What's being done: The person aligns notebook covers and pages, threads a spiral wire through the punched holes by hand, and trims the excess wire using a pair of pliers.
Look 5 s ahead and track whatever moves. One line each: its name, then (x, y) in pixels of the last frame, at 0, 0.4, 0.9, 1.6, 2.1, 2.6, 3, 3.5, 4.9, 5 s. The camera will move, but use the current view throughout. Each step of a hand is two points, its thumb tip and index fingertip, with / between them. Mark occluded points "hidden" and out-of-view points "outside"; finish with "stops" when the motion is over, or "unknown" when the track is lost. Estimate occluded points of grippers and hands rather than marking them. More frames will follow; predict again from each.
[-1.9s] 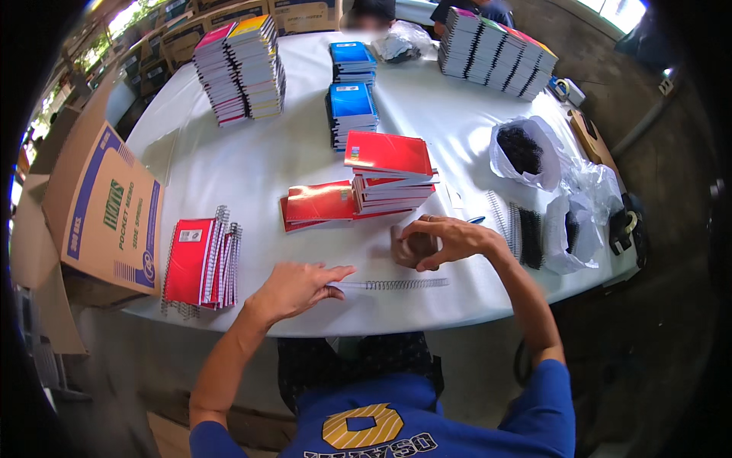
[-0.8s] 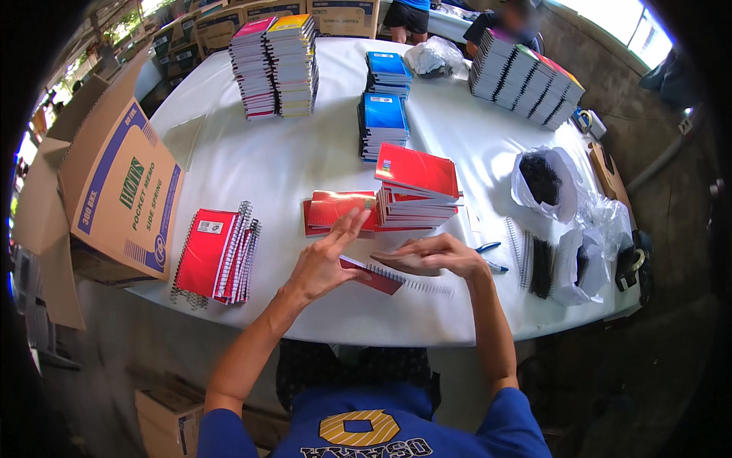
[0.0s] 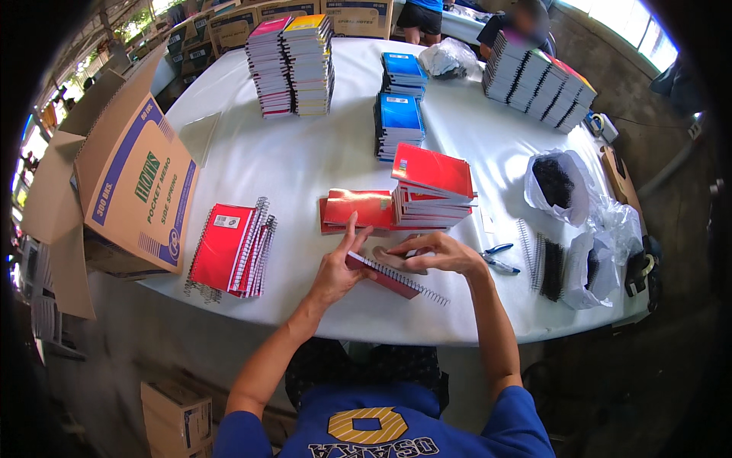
brown rectangular pad: (398, 261) (387, 255) (430, 254) (421, 252) stops
blue-handled pliers: (495, 258) (495, 258) (495, 258) (482, 265) (394, 308) (488, 241) (489, 233) (493, 242) stops
red pocket notebook: (383, 276) (382, 276) (372, 260) (375, 265) (378, 259) (232, 231) (220, 238) stops
red pocket notebook: (358, 207) (358, 207) (358, 207) (358, 207) (358, 207) (358, 207) (358, 207) (358, 208) (390, 286) (394, 286)
spiral binding wire: (403, 279) (393, 276) (375, 249) (383, 273) (385, 265) (235, 227) (244, 242) stops
left hand: (378, 273)/(350, 209) (379, 274)/(343, 210) (359, 256)/(367, 235) (383, 290)/(380, 258) (382, 284)/(379, 251) (237, 274)/(220, 218) (360, 257)/(357, 204) (358, 230)/(372, 206) (399, 293)/(410, 264) (403, 291)/(412, 260)
right hand: (405, 269)/(397, 258) (396, 266)/(388, 256) (428, 271)/(430, 238) (480, 275)/(482, 255) (399, 318)/(393, 304) (492, 250)/(496, 237) (490, 241)/(498, 225) (468, 263)/(467, 251) (522, 238)/(525, 233) (531, 236)/(530, 229)

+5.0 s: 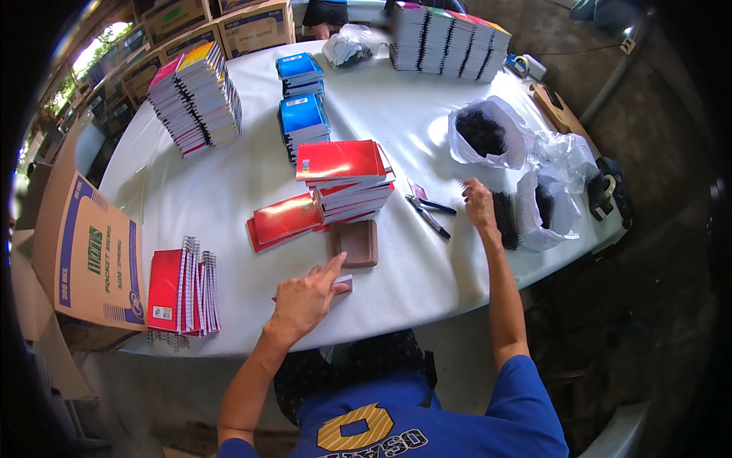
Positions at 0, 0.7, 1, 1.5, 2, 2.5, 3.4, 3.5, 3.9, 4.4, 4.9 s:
brown rectangular pad: (355, 243) (355, 243) (355, 243) (355, 243) (350, 272) (349, 267) (341, 263) (327, 271) (317, 273) (357, 246) (347, 249)
blue-handled pliers: (427, 212) (427, 212) (427, 212) (427, 212) (427, 212) (427, 212) (427, 212) (427, 212) (427, 212) (427, 212) (398, 239)
red pocket notebook: (332, 286) (316, 287) (316, 289) (311, 297) (321, 294) (323, 290) (321, 286) (323, 286) (327, 285) (306, 275) (284, 269)
spiral binding wire: (463, 187) (366, 265) (372, 273) (365, 288) (379, 281) (378, 286) (355, 281) (352, 285) (335, 281) (313, 260) (292, 275)
left hand: (343, 288)/(341, 255) (338, 289)/(336, 253) (338, 289)/(337, 250) (346, 305)/(355, 274) (328, 299)/(320, 255) (324, 291)/(316, 252) (313, 287)/(284, 245) (314, 285)/(287, 245) (313, 282)/(287, 244) (289, 272)/(287, 241) (295, 296)/(272, 271)
right hand: (466, 190)/(464, 184) (367, 271)/(358, 262) (369, 283)/(361, 279) (365, 274)/(363, 271) (371, 275)/(357, 268) (374, 267)/(350, 261) (362, 267)/(342, 264) (368, 263)/(339, 262) (342, 269)/(328, 265) (378, 259)/(369, 224) (393, 250)/(393, 226)

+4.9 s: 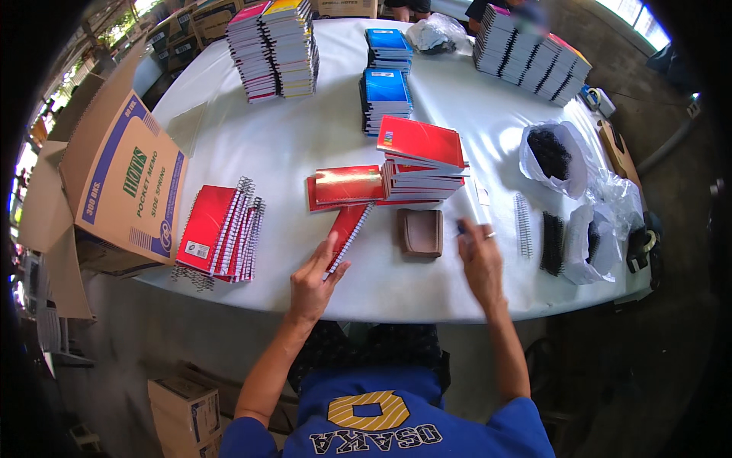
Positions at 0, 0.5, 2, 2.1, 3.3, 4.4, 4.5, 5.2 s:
blue-handled pliers: (464, 235) (362, 274) (487, 227) stops
red pocket notebook: (345, 232) (352, 229) (193, 207) (187, 203) (207, 226) stops
red pocket notebook: (348, 183) (348, 183) (348, 183) (348, 183) (372, 254) (353, 253) stops
spiral binding wire: (349, 240) (359, 233) (199, 213) (191, 225) stops
spiral binding wire: hidden hidden hidden hidden (510, 221) (512, 203) (512, 202) (444, 236)
left hand: (347, 262)/(332, 232) (347, 259)/(343, 226) (145, 209)/(163, 178) (142, 193)/(165, 163) (351, 269)/(365, 238) (394, 259)/(399, 221) (395, 259)/(398, 220) (403, 257)/(396, 223)
right hand: (455, 244)/(461, 221) (367, 290)/(364, 263) (236, 232)/(211, 205) (226, 216)/(192, 199) (396, 261)/(399, 237) (503, 207)/(507, 198) (509, 207)/(513, 201) (435, 242)/(427, 226)

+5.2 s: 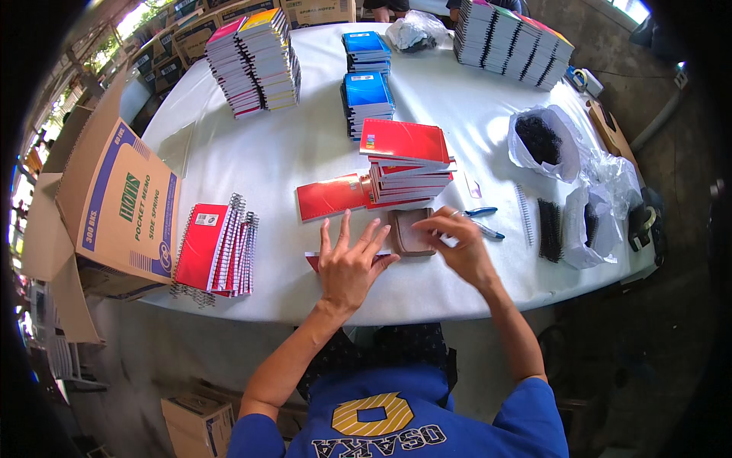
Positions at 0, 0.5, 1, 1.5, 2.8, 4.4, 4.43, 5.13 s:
brown rectangular pad: (411, 231) (411, 231) (411, 231) (411, 231) (411, 231) (392, 223) (401, 223) (377, 231)
red pocket notebook: (347, 260) (347, 258) (347, 257) (347, 255) (349, 263) (368, 247) (371, 246) (376, 248)
spiral binding wire: (432, 235) (419, 240) (414, 245) (431, 237) (428, 257) (403, 254) (411, 246) (386, 247)
right hand: (426, 241)/(417, 226) (411, 247)/(405, 236) (409, 254)/(403, 244) (411, 249)/(407, 244) (395, 269)/(398, 255) (404, 220)/(390, 214) stops

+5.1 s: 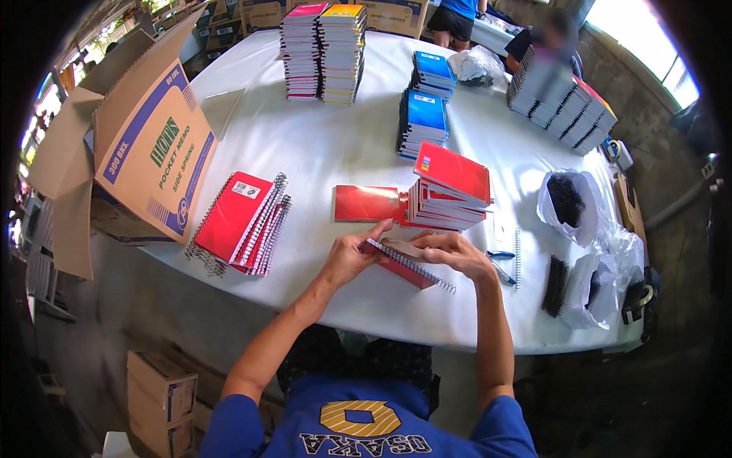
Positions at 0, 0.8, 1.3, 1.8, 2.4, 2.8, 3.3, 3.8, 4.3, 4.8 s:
brown rectangular pad: (406, 248) (434, 254) (434, 254) (434, 254) (434, 254) (425, 252) (435, 256) stops
blue-handled pliers: (501, 262) (490, 258) (406, 291) (399, 293) (468, 264) (479, 274) stops
red pocket notebook: (399, 264) (392, 261) (400, 252) (398, 249) (243, 209) (237, 213) stops
red pocket notebook: (367, 204) (367, 204) (367, 204) (367, 204) (367, 204) (368, 204) (358, 238) (393, 315) (394, 291) (399, 270)
spiral binding wire: (412, 266) (398, 269) (404, 257) (402, 255) (258, 215) (262, 220) stops
left hand: (387, 259)/(388, 219) (387, 277)/(392, 249) (397, 275)/(401, 244) (393, 270)/(400, 238) (243, 254)/(246, 198) (390, 237)/(398, 196) (353, 233)/(347, 210) (382, 336)/(377, 296) (378, 290)/(385, 244) (382, 271)/(385, 227)
right hand: (439, 245)/(417, 241) (487, 268)/(488, 243) (398, 304)/(411, 281) (399, 299)/(405, 294) (466, 269)/(474, 254) (423, 256)/(419, 244) (374, 273)/(365, 273) (387, 344)/(376, 342) (418, 297)/(422, 294) (403, 282)/(411, 275)

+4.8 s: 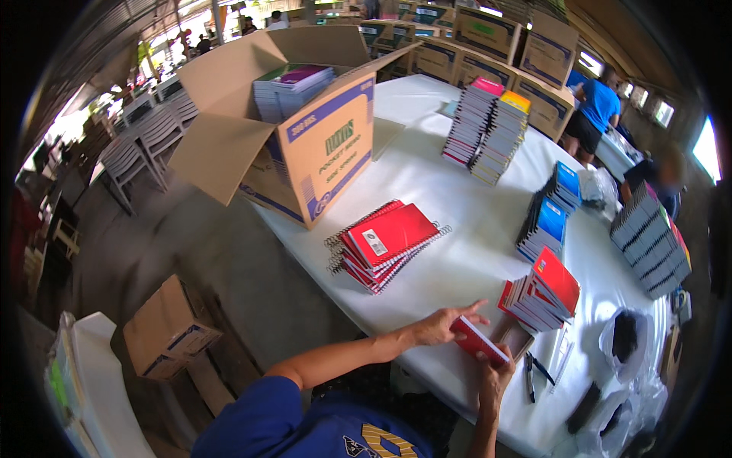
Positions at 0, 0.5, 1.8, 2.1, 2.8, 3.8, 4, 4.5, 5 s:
red pocket notebook: (480, 342) (482, 333) (500, 329) (502, 331) (477, 328) (476, 328) (477, 328) (479, 330) (473, 337)
spiral binding wire: (563, 366) (563, 366) hidden hidden (516, 345) (528, 351) (534, 342) (517, 344) (500, 375)
left hand: (470, 337)/(492, 303) (463, 328)/(482, 289) (495, 333)/(514, 320) (501, 341)/(511, 327) (488, 338)/(503, 322) (488, 334)/(501, 319) (490, 334)/(500, 319) (489, 333)/(502, 317) (482, 346)/(497, 330)
right hand: (481, 353)/(488, 350) (480, 343)/(482, 337) (554, 352)/(558, 345) (548, 354)/(548, 344) (515, 346)/(514, 337) (507, 346)/(508, 334) (508, 342)/(512, 334) (509, 343)/(513, 334) (484, 369)/(498, 356)

